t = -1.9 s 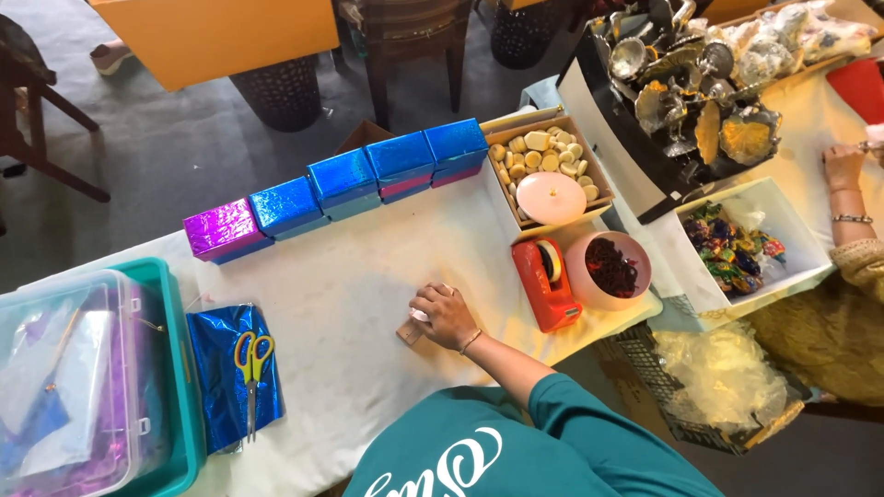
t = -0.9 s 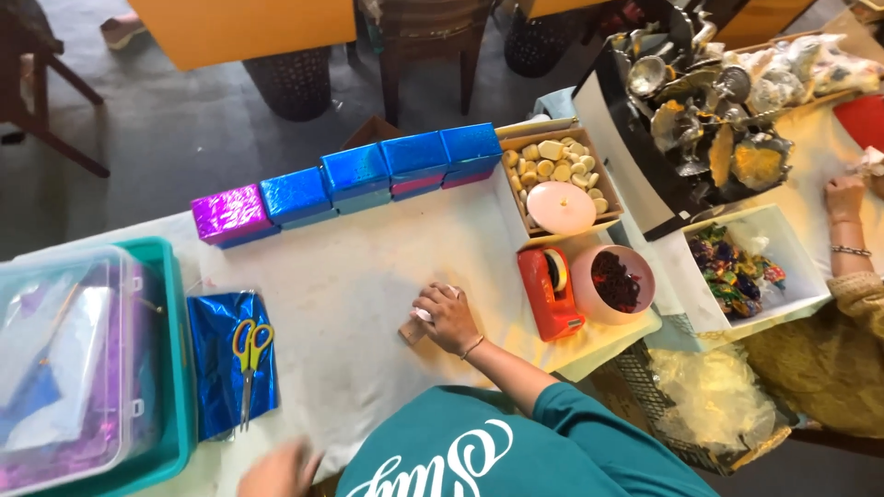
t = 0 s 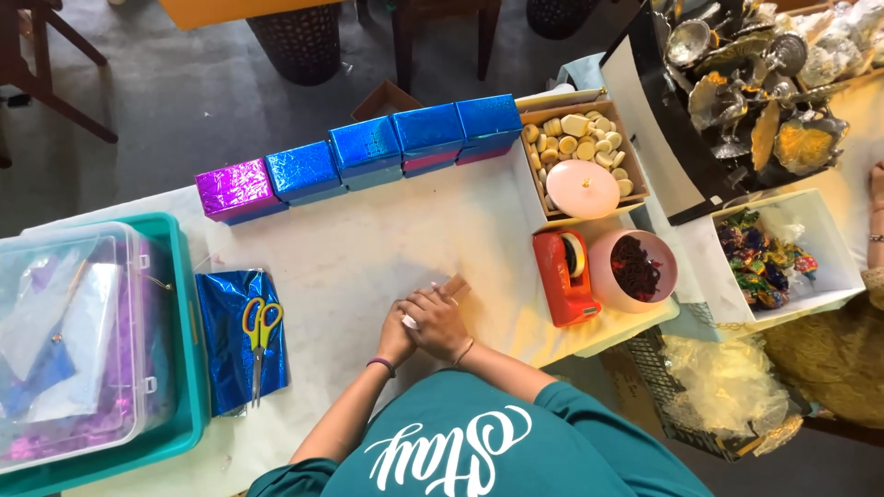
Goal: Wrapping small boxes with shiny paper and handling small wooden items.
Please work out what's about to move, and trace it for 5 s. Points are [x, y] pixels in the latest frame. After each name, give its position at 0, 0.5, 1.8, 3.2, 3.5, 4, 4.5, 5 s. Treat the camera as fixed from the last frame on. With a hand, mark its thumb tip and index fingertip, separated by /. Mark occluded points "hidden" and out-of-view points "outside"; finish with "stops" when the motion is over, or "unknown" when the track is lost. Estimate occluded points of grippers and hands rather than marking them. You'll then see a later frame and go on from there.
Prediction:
small white cloth: [410, 320] [413, 318] [446, 287] [420, 308] [451, 275] stops
right hand: [411, 318]/[408, 304] [410, 315]/[411, 302] [433, 298]/[437, 284] [416, 309]/[417, 288] [442, 282]/[448, 279] [444, 287]/[442, 278] [443, 282]/[447, 282] [444, 289]/[448, 283]

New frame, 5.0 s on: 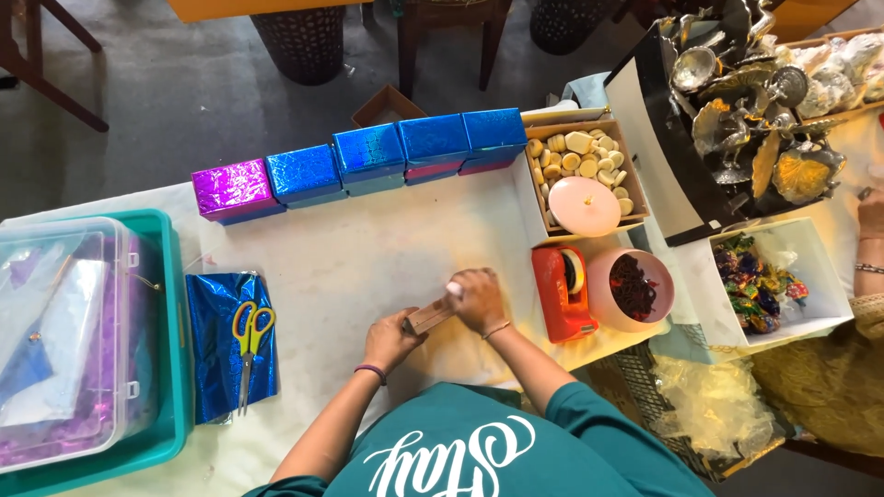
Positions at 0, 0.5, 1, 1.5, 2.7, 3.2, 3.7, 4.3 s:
wooden block: [435, 313] [432, 314] [428, 306] [422, 310] [437, 290] stops
small white cloth: [454, 289] [449, 292] [429, 294] [434, 290] [421, 329] [420, 329] [415, 323] [406, 324]
left hand: [426, 335]/[418, 311] [424, 332]/[416, 310] [433, 329]/[425, 317] [429, 323]/[421, 304] [435, 340]/[429, 308] [431, 330]/[420, 295] [432, 326]/[417, 295] [382, 293]/[408, 275]
right hand: [442, 297]/[446, 292] [439, 294]/[445, 293] [422, 285]/[426, 292] [424, 290]/[414, 281] [416, 319]/[412, 306] [419, 321]/[399, 296] [416, 310]/[399, 292] [404, 325]/[391, 287]

